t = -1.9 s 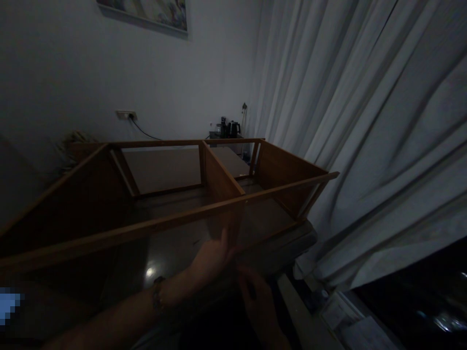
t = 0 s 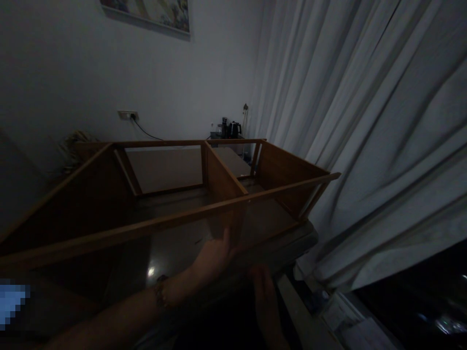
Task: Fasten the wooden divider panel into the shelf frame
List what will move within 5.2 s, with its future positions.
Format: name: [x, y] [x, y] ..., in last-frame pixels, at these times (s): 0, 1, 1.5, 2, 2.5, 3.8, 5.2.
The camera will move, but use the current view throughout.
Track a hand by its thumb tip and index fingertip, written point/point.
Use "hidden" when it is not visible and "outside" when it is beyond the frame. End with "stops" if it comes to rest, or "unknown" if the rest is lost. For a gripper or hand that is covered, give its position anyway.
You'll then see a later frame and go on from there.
right hand: [257, 272]/[250, 275] [254, 266]/[246, 274] [255, 267]/[247, 274] [247, 277]/[243, 276] [249, 275]/[244, 287] [246, 274]/[243, 282] [242, 276]/[238, 272]

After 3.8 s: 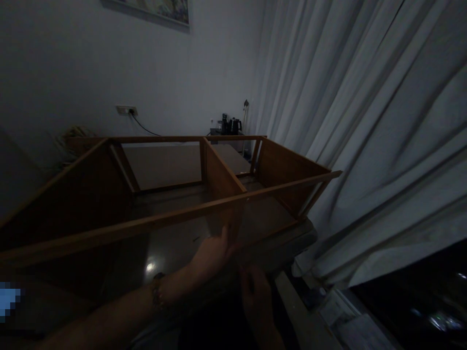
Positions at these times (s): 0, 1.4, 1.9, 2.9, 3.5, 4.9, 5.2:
right hand: [245, 272]/[242, 280] [241, 274]/[237, 270] [248, 271]/[245, 263] [243, 271]/[241, 272] [239, 280]/[238, 272] [243, 271]/[246, 254] [243, 269]/[245, 253]

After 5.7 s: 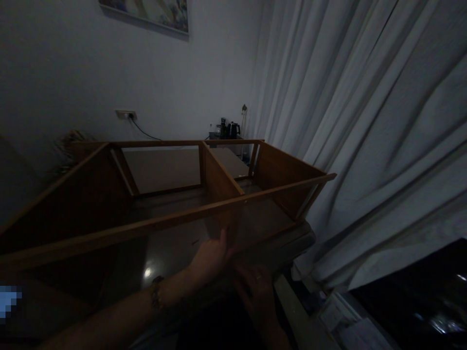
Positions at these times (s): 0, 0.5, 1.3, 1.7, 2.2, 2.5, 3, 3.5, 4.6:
right hand: [237, 281]/[236, 266] [237, 280]/[236, 268] [237, 281]/[236, 267] [238, 282]/[237, 266] [242, 279]/[237, 264] [242, 276]/[237, 264] [245, 273]/[240, 263] [241, 278]/[242, 265] [237, 283]/[233, 274]

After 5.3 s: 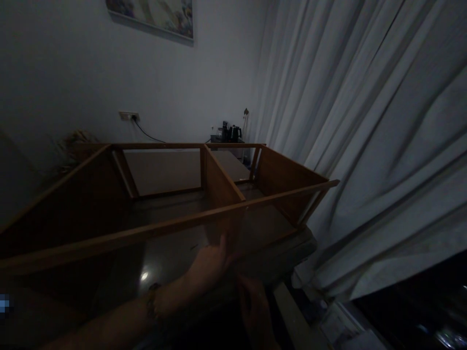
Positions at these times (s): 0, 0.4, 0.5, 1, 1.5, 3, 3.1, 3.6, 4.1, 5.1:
right hand: [243, 292]/[239, 281] [242, 286]/[244, 273] [243, 284]/[244, 274] [242, 284]/[242, 275] [242, 280]/[238, 281] [244, 280]/[243, 276] [244, 280]/[244, 275] [241, 289]/[236, 279] [246, 282]/[239, 286] [242, 285]/[244, 273]

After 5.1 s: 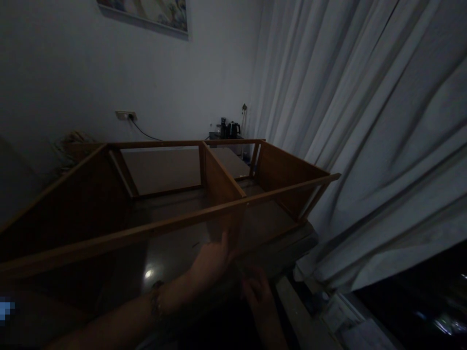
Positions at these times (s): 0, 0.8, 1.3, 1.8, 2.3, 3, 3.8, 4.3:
right hand: [246, 281]/[247, 268] [245, 285]/[241, 273] [249, 275]/[242, 271] [238, 285]/[237, 275] [245, 280]/[246, 269] [248, 285]/[247, 272] [252, 276]/[246, 270] [244, 289]/[242, 277]

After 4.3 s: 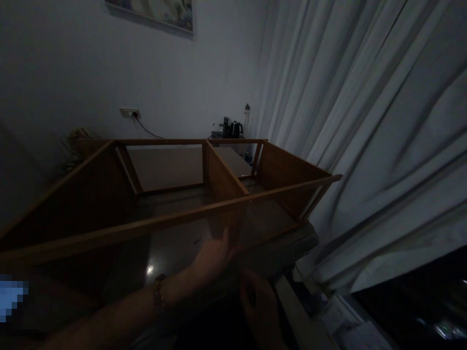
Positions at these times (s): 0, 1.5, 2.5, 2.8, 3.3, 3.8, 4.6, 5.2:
right hand: [243, 285]/[241, 274] [249, 278]/[249, 267] [243, 282]/[243, 269] [244, 278]/[246, 268] [248, 273]/[246, 269] [243, 280]/[244, 269] [249, 275]/[242, 276] [242, 282]/[237, 270]

